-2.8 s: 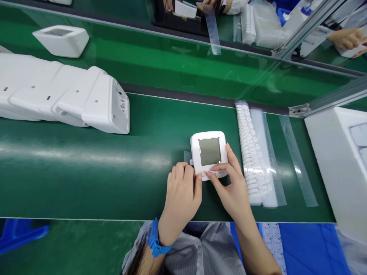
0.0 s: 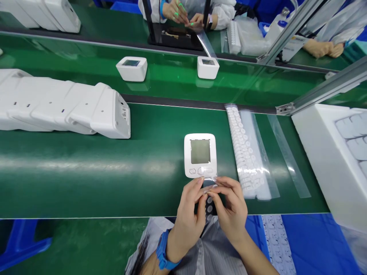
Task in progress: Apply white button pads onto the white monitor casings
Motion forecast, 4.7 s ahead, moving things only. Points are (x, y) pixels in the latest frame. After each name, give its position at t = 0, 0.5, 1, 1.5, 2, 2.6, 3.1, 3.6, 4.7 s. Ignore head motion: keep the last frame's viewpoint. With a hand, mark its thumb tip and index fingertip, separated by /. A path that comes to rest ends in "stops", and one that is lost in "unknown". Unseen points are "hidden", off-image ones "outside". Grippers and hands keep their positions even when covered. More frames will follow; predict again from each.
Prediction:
clear strip of white button pads: (209, 202) (204, 200) (180, 161) (179, 155) (179, 155) (179, 155) (179, 155) (179, 195) (166, 209)
white monitor casing: (132, 69) (132, 69) (132, 69) (132, 69) (132, 69) (132, 69) (132, 69) (132, 69) (148, 122)
left hand: (202, 198)/(202, 179) (195, 193)/(190, 172) (179, 170)/(186, 162) (201, 170)/(187, 154) (202, 170)/(186, 153) (203, 170)/(186, 153) (202, 170)/(185, 153) (181, 171)/(180, 157) (163, 177)/(165, 164)
right hand: (214, 190)/(211, 191) (216, 190)/(212, 193) (214, 166)/(213, 172) (213, 166)/(212, 171) (213, 166)/(211, 172) (213, 166)/(212, 171) (214, 167)/(213, 171) (218, 126)/(223, 120) (151, 141)/(157, 105)

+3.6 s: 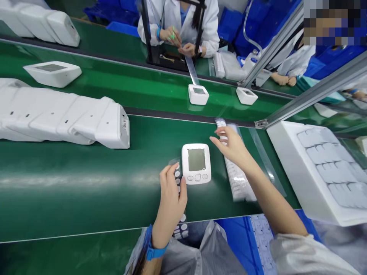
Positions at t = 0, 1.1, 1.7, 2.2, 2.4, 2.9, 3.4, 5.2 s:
white monitor casing: (196, 163) (196, 163) (196, 163) (196, 163) (196, 163) (196, 163) (196, 163) (185, 93)
clear strip of white button pads: (180, 200) (168, 214) (181, 201) (201, 204) (202, 204) (202, 204) (202, 205) (168, 195)
white monitor casing: (198, 95) (149, 133) (153, 139) stops
left hand: (181, 178)/(179, 165) (164, 184)/(166, 172) (186, 180)/(174, 167) (199, 176)/(184, 160) (199, 176)/(184, 160) (200, 176)/(184, 159) (203, 176)/(185, 158) (165, 183)/(171, 172)
right hand: (211, 138)/(215, 133) (153, 151)/(159, 119) (218, 175)/(216, 174) (212, 176)/(212, 169) (211, 175)/(212, 169) (211, 176)/(212, 169) (211, 176)/(212, 170) (194, 85)/(195, 83)

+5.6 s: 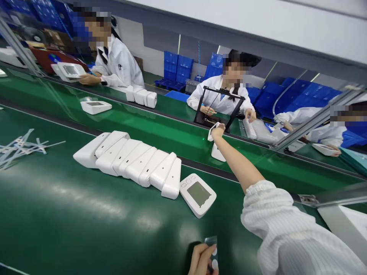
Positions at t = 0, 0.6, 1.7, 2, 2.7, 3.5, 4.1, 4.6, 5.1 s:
white monitor casing: (213, 131) (221, 136) hidden hidden hidden hidden hidden hidden hidden
clear strip of white button pads: outside (215, 273) outside outside outside outside (237, 274) stops
white monitor casing: (218, 153) (230, 154) (262, 262) (260, 257) (260, 257) (259, 251) (256, 248) stops
right hand: (213, 125)/(216, 125) (225, 142)/(229, 141) outside outside outside (254, 272)/outside (253, 269)/(252, 272) stops

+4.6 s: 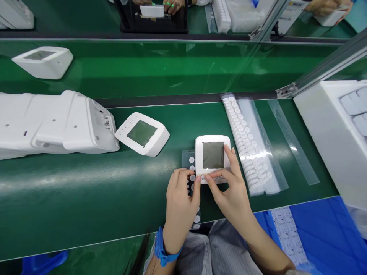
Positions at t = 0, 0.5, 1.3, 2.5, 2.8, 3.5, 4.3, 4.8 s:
clear strip of white button pads: (192, 186) (192, 186) (192, 186) (192, 191) (190, 199) (176, 212) (149, 228) (149, 230)
white monitor casing: (143, 134) (143, 134) (143, 134) (143, 134) (143, 134) (143, 134) (136, 122) (118, 123)
left hand: (197, 177)/(197, 177) (198, 177)/(198, 177) (198, 176)/(197, 177) (197, 177)/(197, 172) (191, 185)/(192, 174) (176, 202)/(171, 185) (147, 212)/(149, 194) (147, 213)/(147, 195)
right hand: (208, 175)/(208, 180) (208, 175)/(207, 179) (208, 175)/(207, 179) (226, 171)/(228, 159) (225, 178)/(223, 168) (164, 130)/(163, 129) (135, 142)/(118, 107) (113, 153)/(95, 103)

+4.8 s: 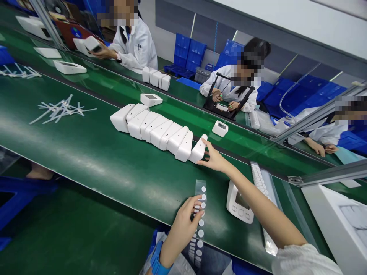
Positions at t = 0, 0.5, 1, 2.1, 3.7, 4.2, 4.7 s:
clear strip of white button pads: (198, 223) (199, 221) (200, 213) (200, 225) hidden hidden (204, 200)
white monitor casing: (220, 128) (220, 128) (232, 131) (205, 150) stops
white monitor casing: (151, 99) (151, 99) (151, 99) (151, 99) (193, 116) (200, 119) (208, 122)
right hand: (197, 163)/(201, 139) (195, 163)/(195, 138) (225, 130)/(237, 129) (206, 161)/(202, 146) (189, 123)/(199, 114) (200, 123)/(207, 115) (202, 126)/(215, 116)

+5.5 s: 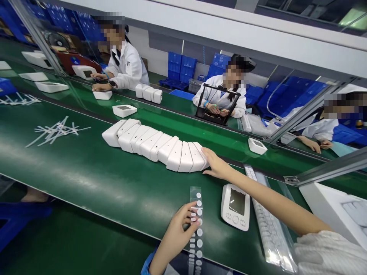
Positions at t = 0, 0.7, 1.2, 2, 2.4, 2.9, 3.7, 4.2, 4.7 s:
clear strip of white button pads: (196, 229) (207, 228) (215, 230) (235, 240) (220, 215) (234, 238) (239, 246) stops
left hand: (198, 219)/(198, 203) (210, 226)/(206, 211) (212, 238)/(215, 225) (231, 247)/(232, 236) (219, 217)/(221, 209) (238, 217)/(229, 199) (240, 218)/(229, 198) stops
right hand: (202, 172)/(201, 149) (214, 222)/(212, 219) (221, 228)/(221, 229) (241, 238)/(238, 239) (254, 225)/(252, 227) (250, 219)/(247, 223) stops

